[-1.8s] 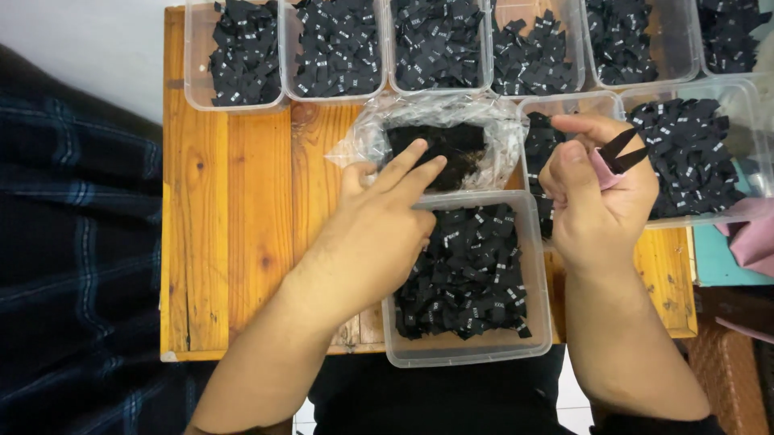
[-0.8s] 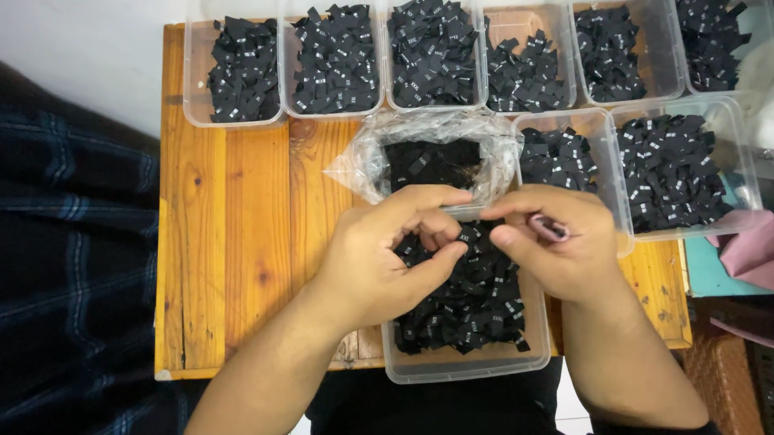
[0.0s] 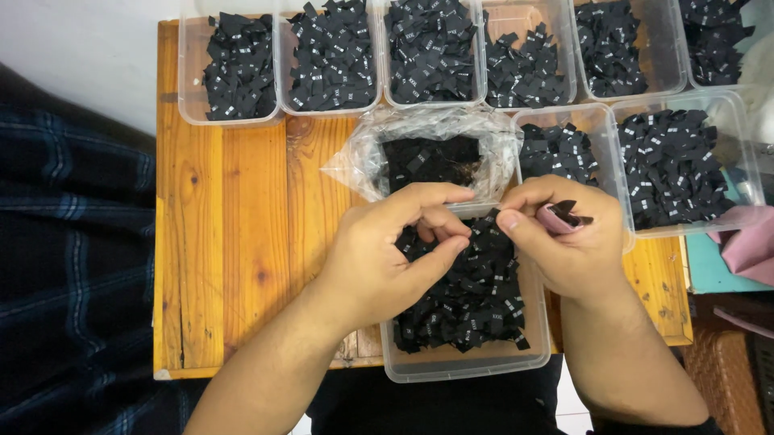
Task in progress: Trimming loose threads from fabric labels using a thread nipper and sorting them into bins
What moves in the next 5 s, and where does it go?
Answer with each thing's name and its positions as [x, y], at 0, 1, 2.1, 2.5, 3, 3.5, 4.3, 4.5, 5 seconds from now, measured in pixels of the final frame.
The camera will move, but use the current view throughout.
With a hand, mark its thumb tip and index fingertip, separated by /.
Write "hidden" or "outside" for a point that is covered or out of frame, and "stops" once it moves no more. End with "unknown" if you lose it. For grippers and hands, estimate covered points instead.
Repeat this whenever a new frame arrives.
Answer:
pink thread nipper with black blades: [559, 217] [548, 228] [520, 210] [543, 215] [532, 227] [536, 231] [538, 230] [541, 227] [525, 204]
small black fabric label: [469, 230] [475, 228] [458, 212] [453, 213] [454, 211] [482, 222] [476, 218] [474, 216] [436, 191]
left hand: [464, 239]/[471, 195] [472, 239]/[473, 206] [454, 216]/[457, 208] [454, 220]/[456, 209] [450, 213]/[443, 204] [468, 231]/[466, 225] [470, 225]/[474, 217] [468, 225]/[472, 212] [433, 198]/[436, 188]
right hand: [503, 211]/[506, 218] [485, 225]/[489, 227] [530, 219]/[488, 196] [502, 221]/[506, 200] [480, 226]/[480, 214] [476, 232]/[480, 218] [484, 221]/[485, 219] [488, 216]/[488, 215] [527, 219]/[489, 185]

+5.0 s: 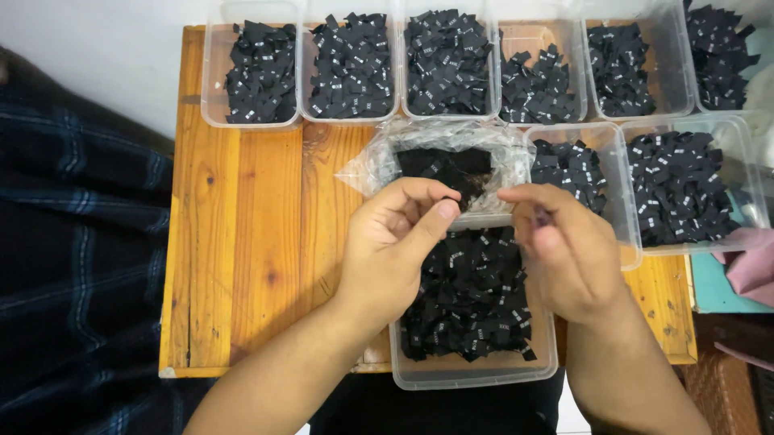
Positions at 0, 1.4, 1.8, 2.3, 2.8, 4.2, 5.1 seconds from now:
pink thread nipper with black blades: [541, 216] [513, 238] [512, 238] [512, 238] [512, 238] [530, 219] [556, 235]
small black fabric label: [455, 201] [473, 222] [472, 223] [473, 222] [472, 222] [445, 190] [479, 214]
left hand: [451, 207]/[454, 198] [469, 227]/[473, 215] [469, 226]/[471, 216] [469, 227]/[474, 217] [468, 228]/[472, 219] [436, 198]/[438, 177] [461, 221]/[464, 206]
right hand: [543, 231]/[505, 197] [496, 241]/[482, 214] [495, 243]/[481, 214] [496, 242]/[482, 215] [497, 242]/[481, 216] [516, 226]/[525, 168] [513, 219]/[514, 209]

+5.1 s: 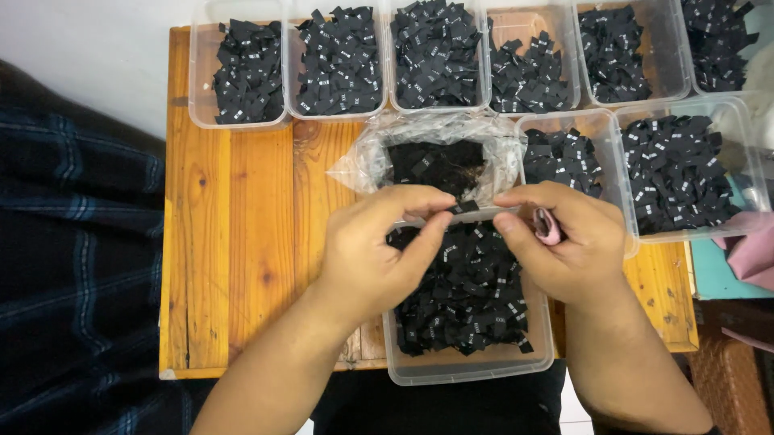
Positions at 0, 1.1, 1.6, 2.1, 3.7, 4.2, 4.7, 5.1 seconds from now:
pink thread nipper with black blades: [545, 226] [550, 215] [556, 211] [557, 210] [567, 221] [613, 200] [613, 204] [603, 205]
left hand: [447, 215]/[449, 200] [324, 119]/[330, 82] unknown
right hand: [502, 211]/[503, 201] [512, 201]/[515, 164] [520, 193]/[525, 158] [519, 192]/[529, 152] [529, 201]/[543, 155] [583, 185]/[552, 167] [582, 185]/[561, 164] [568, 181]/[558, 163]

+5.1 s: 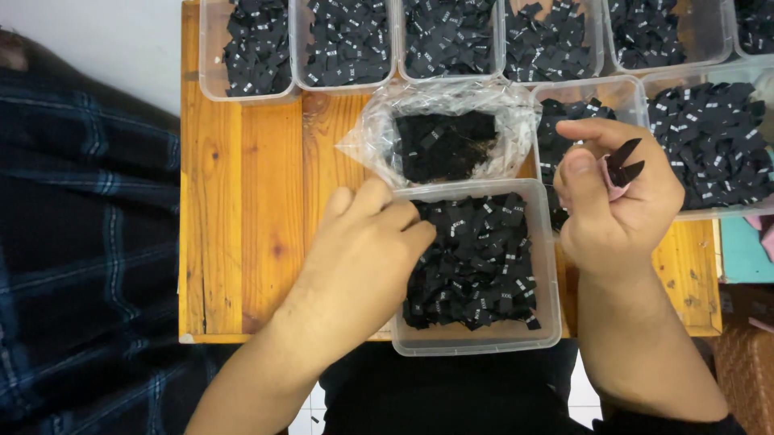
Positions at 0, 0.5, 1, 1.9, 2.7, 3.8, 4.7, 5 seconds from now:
pink thread nipper with black blades: [616, 174] [614, 176] [605, 177] [558, 216] [555, 215] [499, 205] [499, 199] [533, 204]
small black fabric label: hidden hidden hidden [465, 223] [488, 203] [465, 189] [472, 191] [457, 185]
left hand: [400, 246]/[408, 254] [413, 255]/[417, 266] [433, 270]/[450, 264] [457, 231]/[447, 205] [484, 206]/[492, 190] [459, 190]/[461, 191] [461, 193]/[466, 182] [453, 194]/[448, 178]
right hand: [578, 149]/[569, 130] [574, 151]/[566, 132] [565, 153]/[563, 131] [504, 209]/[499, 197] [495, 206]/[498, 198] [492, 212]/[481, 207] [503, 204]/[484, 198] [501, 213]/[494, 187]

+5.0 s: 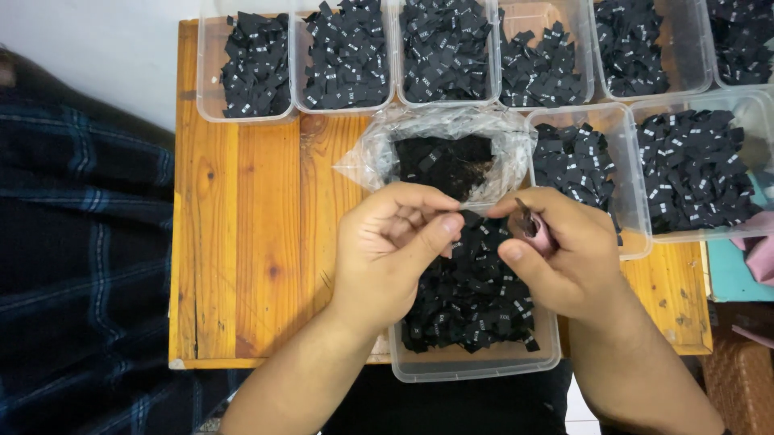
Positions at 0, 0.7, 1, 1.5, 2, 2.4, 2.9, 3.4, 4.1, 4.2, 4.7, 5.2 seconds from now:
pink thread nipper with black blades: [535, 232] [543, 241] [546, 235] [544, 233] [499, 230] [500, 233] [500, 232] [500, 231] [504, 235] [504, 233] [527, 225] [535, 220]
small black fabric label: [461, 214] [483, 232] [486, 224] [461, 212] [452, 217] [455, 218] [458, 219] [462, 218] [457, 207] [449, 201] [436, 190] hidden
left hand: [458, 223]/[453, 207] [487, 241]/[490, 215] [478, 236]/[481, 222] [461, 219]/[464, 215] [456, 220]/[465, 224] [460, 224]/[469, 223] [462, 224]/[469, 221] [464, 224]/[469, 222] [448, 217]/[461, 199] [442, 213]/[456, 190] [425, 200]/[425, 177] [342, 81]/[339, 53]
right hand: [504, 241]/[495, 214] [493, 235]/[498, 233] [494, 230]/[498, 226] [495, 232]/[495, 217] [491, 242]/[476, 227] [491, 243]/[477, 228] [492, 241]/[477, 228] [492, 238]/[481, 232] [489, 245]/[482, 224] [491, 245]/[484, 223] [511, 231]/[496, 207] [517, 223]/[502, 201]

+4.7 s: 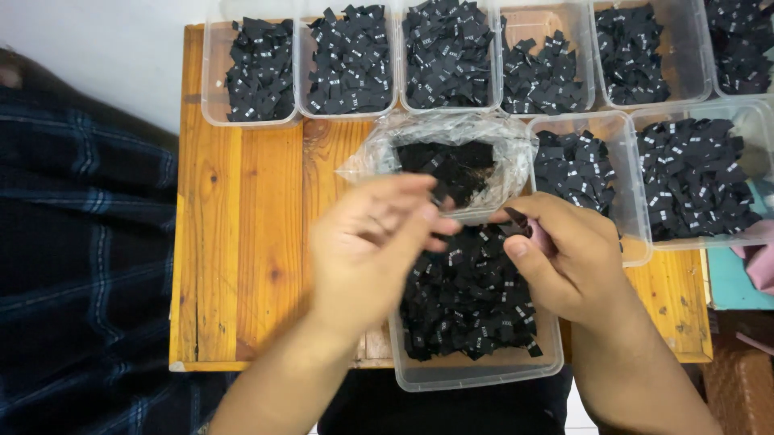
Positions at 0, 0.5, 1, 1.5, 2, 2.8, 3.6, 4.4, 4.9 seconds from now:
pink thread nipper with black blades: [528, 232] [537, 227] [544, 226] [547, 224] [545, 221] [493, 174] [494, 188] stops
small black fabric label: [432, 164] [432, 164] [432, 164] [432, 164] [423, 162] [410, 159] hidden hidden hidden
left hand: [428, 207]/[427, 184] [346, 88]/[343, 60] [405, 171]/[401, 162] [426, 186]/[420, 168] [425, 178]/[418, 178] [410, 168]/[407, 163] [353, 104]/[351, 98] [329, 81]/[333, 89] [344, 76]/[350, 73]
right hand: [512, 238]/[498, 214] [519, 230]/[504, 208] [526, 229]/[510, 206] [527, 229]/[510, 206] [498, 226]/[507, 196] [467, 175]/[476, 162] [469, 185]/[470, 174] stops

